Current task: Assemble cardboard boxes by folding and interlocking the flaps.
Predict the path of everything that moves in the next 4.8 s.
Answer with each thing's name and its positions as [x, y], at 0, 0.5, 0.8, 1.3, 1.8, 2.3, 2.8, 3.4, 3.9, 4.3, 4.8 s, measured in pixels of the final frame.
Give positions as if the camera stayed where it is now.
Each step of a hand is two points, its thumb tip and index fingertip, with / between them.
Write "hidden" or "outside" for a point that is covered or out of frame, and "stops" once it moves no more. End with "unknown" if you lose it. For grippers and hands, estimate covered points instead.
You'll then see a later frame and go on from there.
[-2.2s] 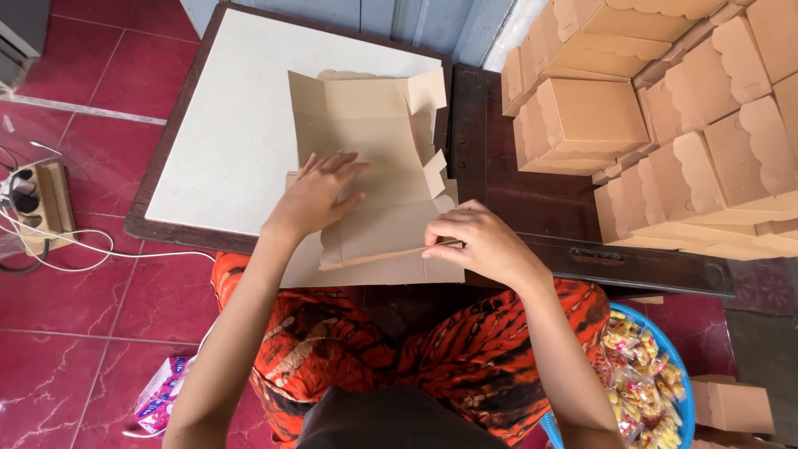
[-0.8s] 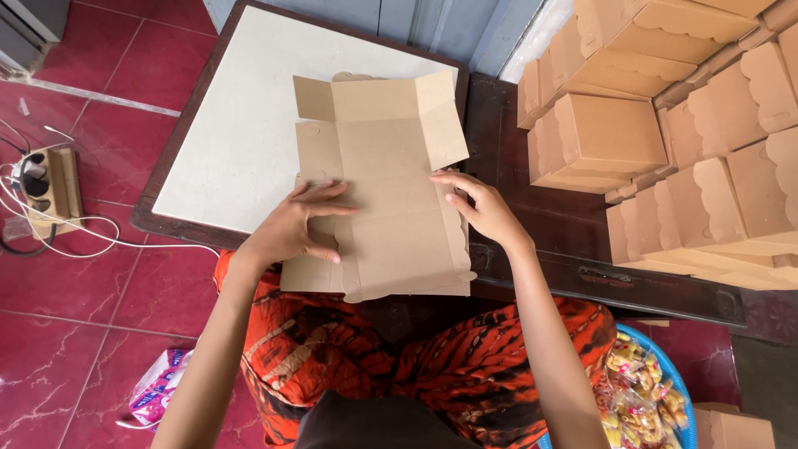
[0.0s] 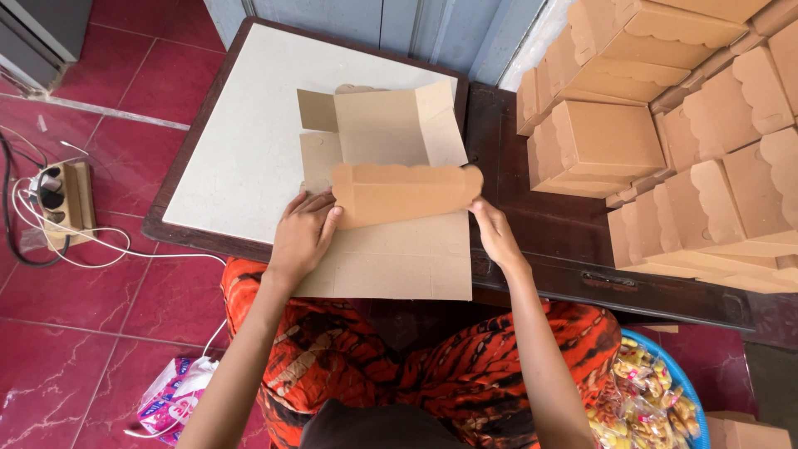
brown cardboard box blank with scalloped lid: [393, 162] [388, 153] [388, 155] [387, 155] [388, 152] [386, 148] [386, 148] [385, 145] [387, 147] [385, 161] [384, 164]
left hand: [342, 209]/[346, 208] [346, 214]/[321, 171] [369, 220]/[332, 158] [400, 205]/[383, 167] [388, 207]/[385, 169] [377, 195]/[370, 161] [366, 189]/[344, 157] [384, 181]/[354, 145] [386, 194]/[360, 147] [370, 193]/[349, 151] [368, 205]/[340, 158]
right hand: [473, 201]/[449, 200] [446, 188]/[454, 189] [441, 189]/[452, 173] [435, 193]/[448, 158] [395, 205]/[387, 175] [392, 199]/[389, 168] [400, 190]/[415, 158] [401, 189]/[415, 160] [420, 189]/[431, 155] [429, 178]/[462, 133] [454, 180]/[468, 146]

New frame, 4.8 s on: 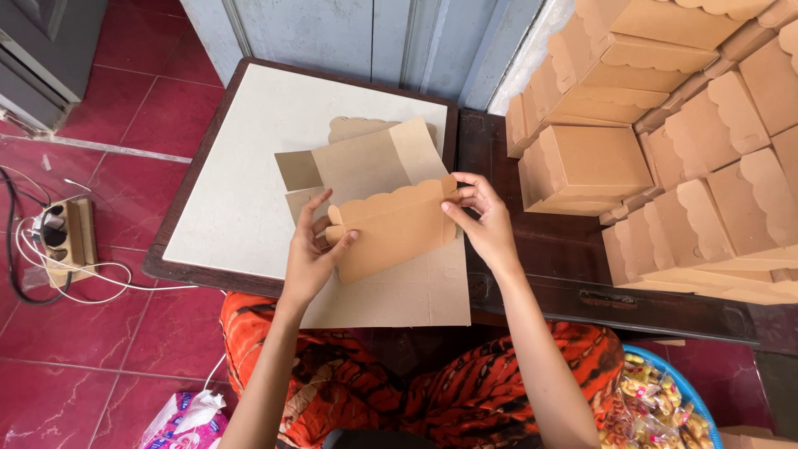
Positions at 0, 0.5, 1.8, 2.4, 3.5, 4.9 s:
brown cardboard box blank with scalloped lid: [372, 196] [368, 198] [304, 226] [354, 220] [324, 216] [312, 226]
left hand: [358, 237]/[329, 192] [349, 235]/[331, 204] [396, 261]/[395, 215] [312, 233]/[302, 199] [409, 269]/[413, 237] [429, 234]/[421, 238]
right hand: [441, 208]/[453, 175] [414, 226]/[438, 170] [420, 229]/[418, 185] [472, 220]/[465, 193] [438, 242]/[435, 242] [423, 257]/[447, 227]

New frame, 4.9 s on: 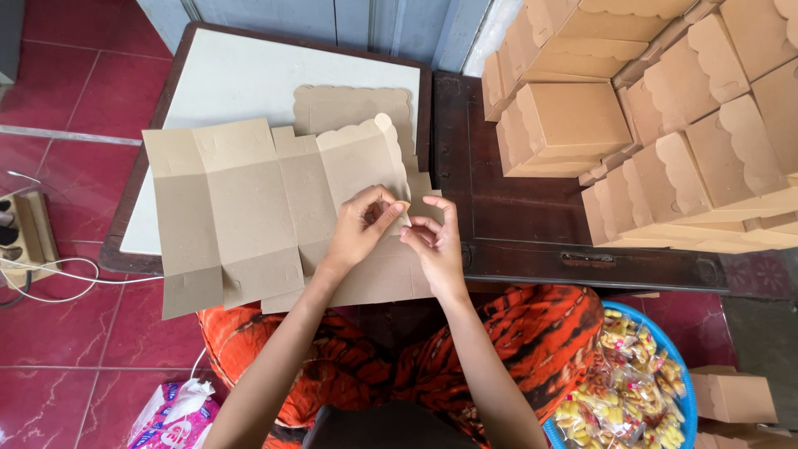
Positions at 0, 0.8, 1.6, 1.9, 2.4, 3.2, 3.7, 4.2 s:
left hand: [407, 206]/[399, 211] [392, 215]/[390, 210] [385, 223]/[387, 216] stops
right hand: [402, 231]/[425, 198] [401, 223]/[424, 210] [395, 225]/[416, 225] stops

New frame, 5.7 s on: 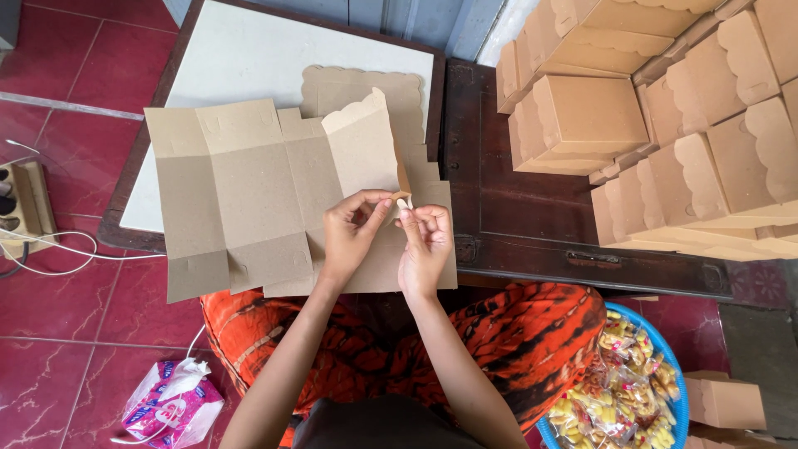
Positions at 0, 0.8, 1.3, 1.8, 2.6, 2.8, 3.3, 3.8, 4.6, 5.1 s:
left hand: [392, 201]/[395, 196] [401, 209]/[401, 201] [396, 201]/[399, 199] [400, 207]/[401, 204] [400, 206]/[403, 202] [393, 202]/[396, 201] [400, 207]/[404, 204] [405, 210]/[408, 207] [384, 200]/[405, 208] [401, 209]/[402, 199]
right hand: [405, 211]/[418, 212] [405, 208]/[416, 211] [404, 209]/[415, 214] [404, 210]/[414, 214] [404, 212]/[420, 210] [402, 212]/[416, 214] [406, 212]/[401, 225] [408, 210]/[403, 222] [403, 215]/[400, 224] [422, 216]/[393, 216]

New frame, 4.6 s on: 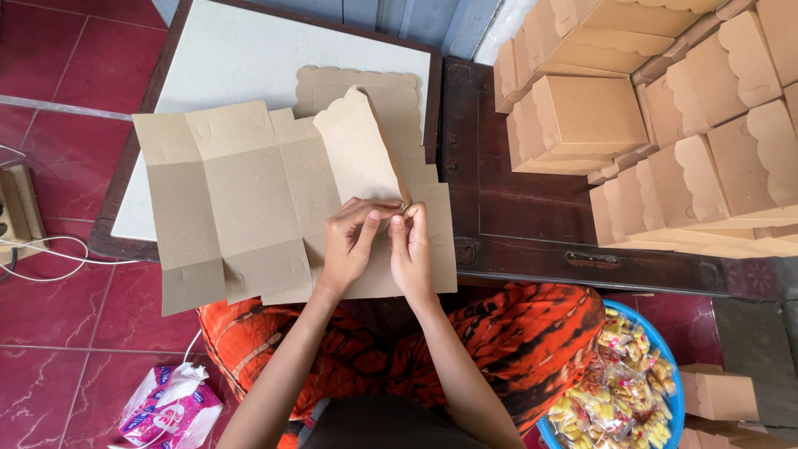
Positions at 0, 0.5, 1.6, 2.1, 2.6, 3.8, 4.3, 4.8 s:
brown cardboard box blank with scalloped lid: [276, 192] [275, 194] [381, 165] [366, 149] [360, 146] [383, 129] [384, 124] [397, 140]
left hand: [381, 203]/[403, 211] [398, 212]/[399, 201] [437, 250]/[457, 250] [272, 205]/[294, 213] [385, 254]/[387, 254] [341, 226]/[343, 219] [348, 231]/[350, 226] [366, 234]/[372, 234]
right hand: [400, 217]/[397, 225] [420, 219]/[390, 218] [414, 238]/[465, 190] [438, 221]/[438, 190] [390, 245]/[401, 201] [361, 235]/[365, 239] [366, 231]/[365, 240] [379, 246]/[375, 254]

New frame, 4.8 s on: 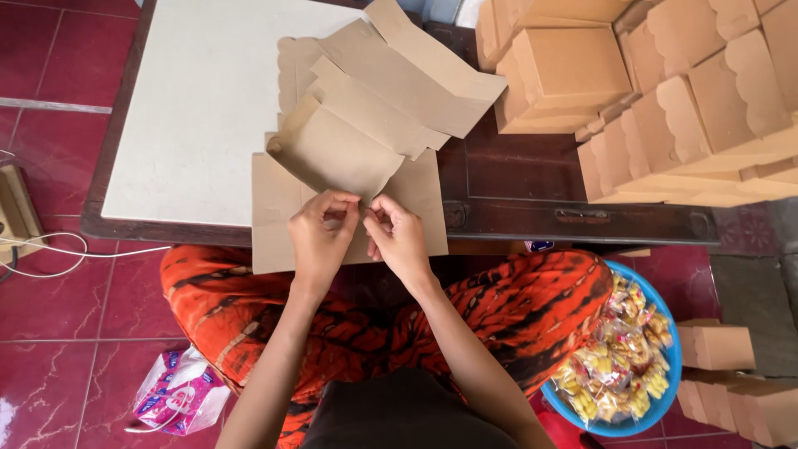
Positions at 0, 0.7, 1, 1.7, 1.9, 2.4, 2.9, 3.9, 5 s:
brown cardboard box blank with scalloped lid: [377, 106] [384, 111] [384, 113] [389, 115] [390, 116] [390, 116] [391, 116] [390, 118] [387, 111]

